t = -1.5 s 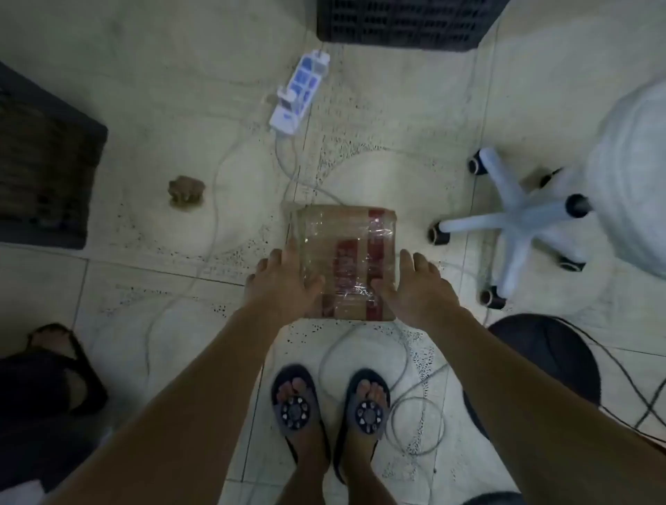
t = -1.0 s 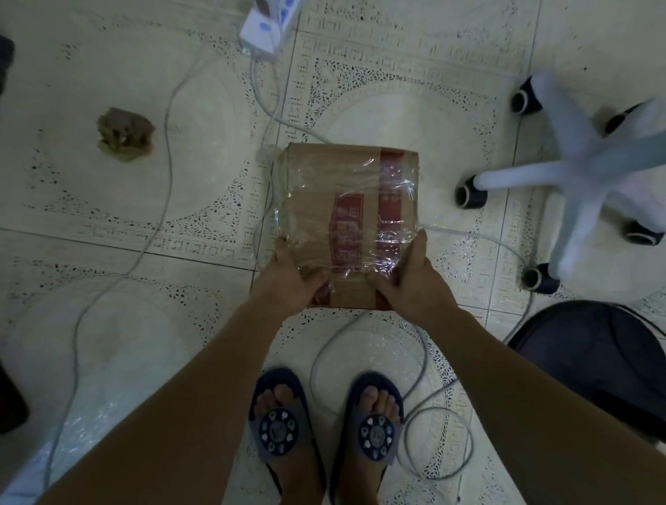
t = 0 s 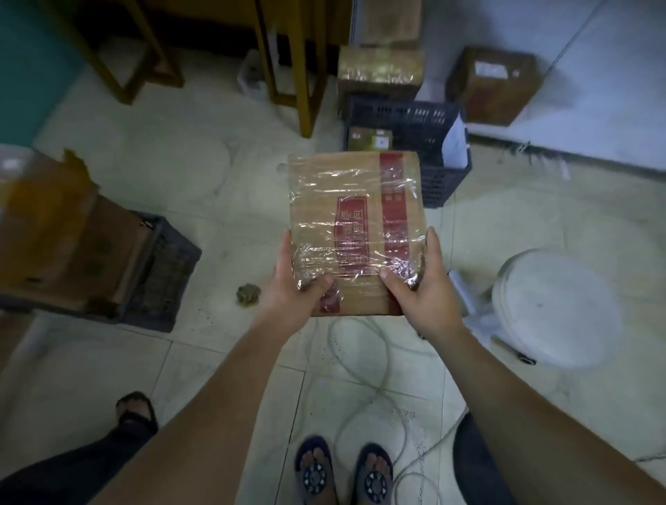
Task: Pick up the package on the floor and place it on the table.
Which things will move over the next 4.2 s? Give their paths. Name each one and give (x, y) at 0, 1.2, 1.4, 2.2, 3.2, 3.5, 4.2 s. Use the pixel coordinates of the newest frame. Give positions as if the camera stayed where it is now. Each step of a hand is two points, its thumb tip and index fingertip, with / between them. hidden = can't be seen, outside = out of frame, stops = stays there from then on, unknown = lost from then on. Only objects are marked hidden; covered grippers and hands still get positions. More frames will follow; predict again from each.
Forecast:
taped cardboard package with red print: (356, 231) outside outside outside outside outside outside
left hand: (332, 275)/(284, 228) outside outside outside outside outside outside
right hand: (383, 271)/(428, 229) outside outside outside outside outside outside

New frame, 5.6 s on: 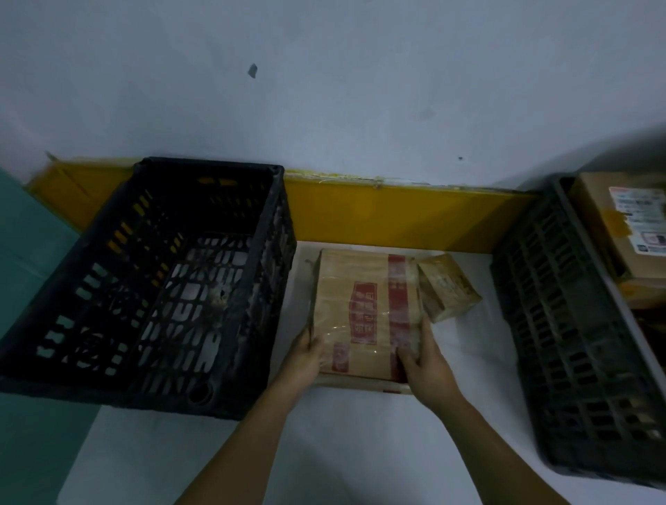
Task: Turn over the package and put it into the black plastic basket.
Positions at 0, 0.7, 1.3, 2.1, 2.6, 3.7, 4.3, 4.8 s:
taped cardboard package with red print: (367, 318) (363, 306) (371, 302) (371, 317) (362, 322) (330, 198) (138, 200) (182, 242)
left hand: (324, 332)/(329, 321) (330, 338)/(310, 312) (357, 339)/(352, 327) (340, 350)/(333, 335) (317, 365)/(316, 341) (264, 271)/(217, 192) (74, 250)/(61, 189) (142, 304)/(133, 237)
right hand: (396, 342)/(420, 310) (403, 333)/(400, 332) (402, 332)/(405, 314) (420, 320)/(437, 299) (408, 351)/(402, 343) (372, 286)/(418, 194) (163, 263)/(210, 184) (196, 296)/(227, 245)

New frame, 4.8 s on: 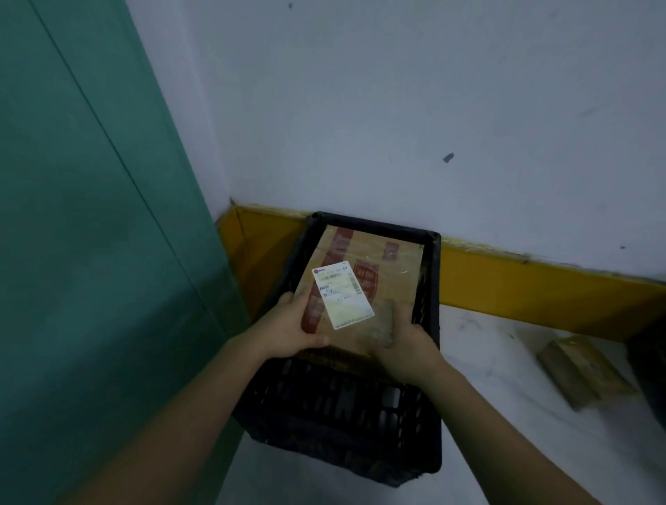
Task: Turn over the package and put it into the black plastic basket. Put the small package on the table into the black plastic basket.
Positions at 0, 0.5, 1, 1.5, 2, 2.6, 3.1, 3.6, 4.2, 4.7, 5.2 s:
small taped package with white label: (585, 372) (585, 372) (585, 372) (585, 372) (585, 372) (585, 372) (572, 367) (561, 398) (545, 422) (546, 416) (522, 424)
left hand: (334, 346)/(319, 281) (332, 352)/(317, 302) (329, 345)/(310, 313) (351, 317)/(333, 287) (481, 319)/(456, 275) (567, 385)/(531, 341) (558, 385)/(528, 345) (533, 399)/(512, 352) (518, 402)/(500, 393) (521, 394)/(506, 408) (497, 422)/(488, 394)
right hand: (371, 345)/(394, 299) (365, 351)/(387, 315) (361, 352)/(388, 311) (364, 322)/(390, 285) (502, 339)/(535, 310) (607, 403)/(632, 382) (569, 398)/(593, 388) (587, 439)/(588, 417) (580, 423)/(578, 404) (581, 444)/(580, 415) (559, 432)/(556, 410)

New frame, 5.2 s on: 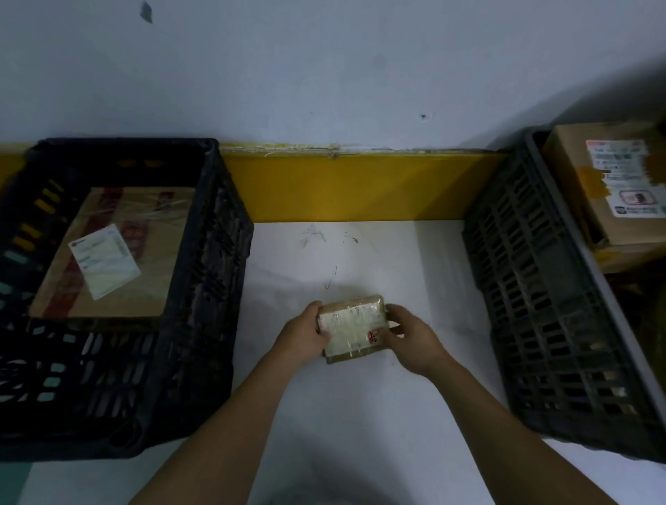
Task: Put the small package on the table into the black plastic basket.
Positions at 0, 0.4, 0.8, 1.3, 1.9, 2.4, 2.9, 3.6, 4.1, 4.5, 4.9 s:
small taped package with white label: (353, 328) (352, 327) (348, 317) (298, 245) (70, 329) (14, 354) (50, 351) (98, 358) (80, 368) stops
left hand: (327, 335)/(324, 308) (327, 340)/(312, 347) (329, 332)/(324, 320) (271, 249)/(258, 228) (21, 287)/(40, 272) outside outside (8, 332)/outside (15, 329)/outside (97, 305)/(75, 245) (305, 289)/(282, 222)
right hand: (380, 328)/(385, 306) (368, 340)/(382, 318) (360, 348)/(372, 297) (313, 281)/(340, 231) (132, 360)/(91, 276) (65, 389)/(63, 309) (58, 393)/(95, 322) (113, 384)/(128, 321) (88, 363)/(97, 315) (141, 302)/(175, 245) (337, 299)/(371, 243)

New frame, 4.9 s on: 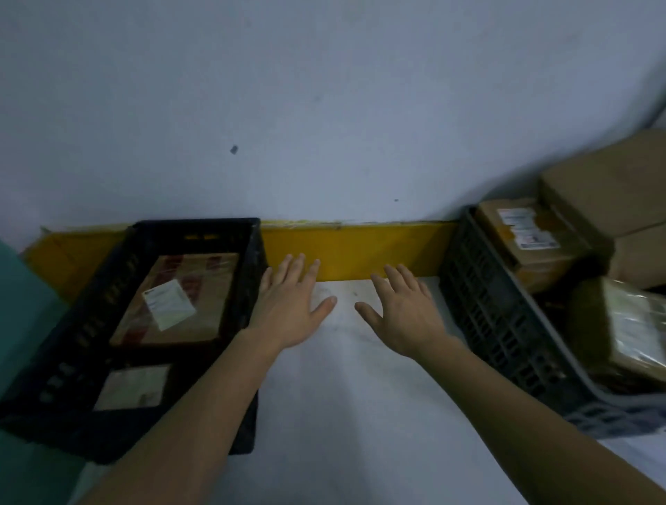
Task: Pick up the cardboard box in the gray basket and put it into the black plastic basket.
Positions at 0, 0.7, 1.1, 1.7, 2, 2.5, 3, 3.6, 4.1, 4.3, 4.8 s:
plain brown cardboard box: (612, 203) (612, 203) (612, 203) (608, 205) (583, 138) (512, 194) (426, 177) (374, 329) (382, 321) (373, 322) (376, 326)
left hand: (334, 295)/(316, 257) (531, 275)/(511, 234) (607, 245)/(574, 211) (616, 205)/(571, 188) (572, 170)/(540, 153) (526, 164)/(488, 174) (396, 194)/(382, 187) (360, 328)/(333, 319) (401, 290)/(360, 285) (386, 301)/(361, 289) (354, 325)/(343, 317)
right hand: (355, 300)/(373, 269) (572, 292)/(593, 273) outside outside outside (586, 183)/(576, 163) (529, 197)/(546, 173) (430, 336)/(438, 304) (418, 332)/(412, 308) (430, 336)/(448, 322) (427, 323)/(436, 310)

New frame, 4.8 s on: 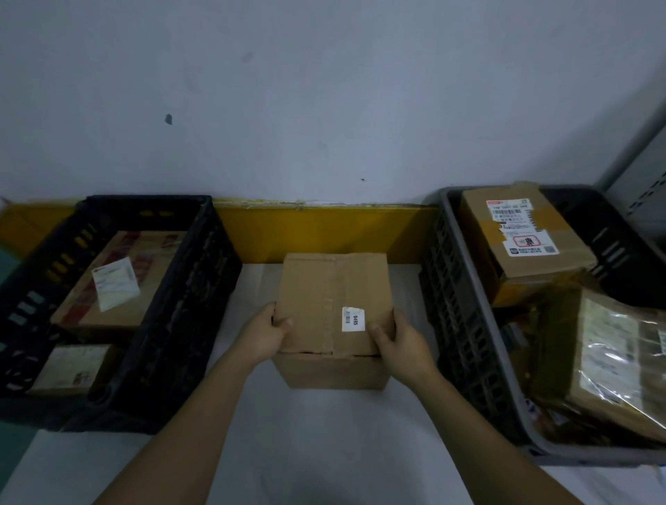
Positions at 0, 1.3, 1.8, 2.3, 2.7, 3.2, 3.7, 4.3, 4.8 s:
plain brown cardboard box: (333, 318) (332, 297) (325, 307) (309, 258) (178, 170) (92, 218) (120, 227) stops
left hand: (292, 320)/(287, 309) (309, 279)/(287, 271) (286, 326)/(279, 290) (257, 275)/(233, 238) (72, 184)/(45, 141) outside (54, 245)/(40, 205) (60, 249)/(36, 198) (146, 230)/(141, 181)
right hand: (371, 325)/(390, 309) (343, 324)/(327, 310) (345, 316)/(369, 281) (325, 275)/(358, 235) (161, 190)/(225, 135) (72, 239)/(111, 172) (111, 249)/(130, 190) (81, 241)/(127, 184) (171, 253)/(221, 208)

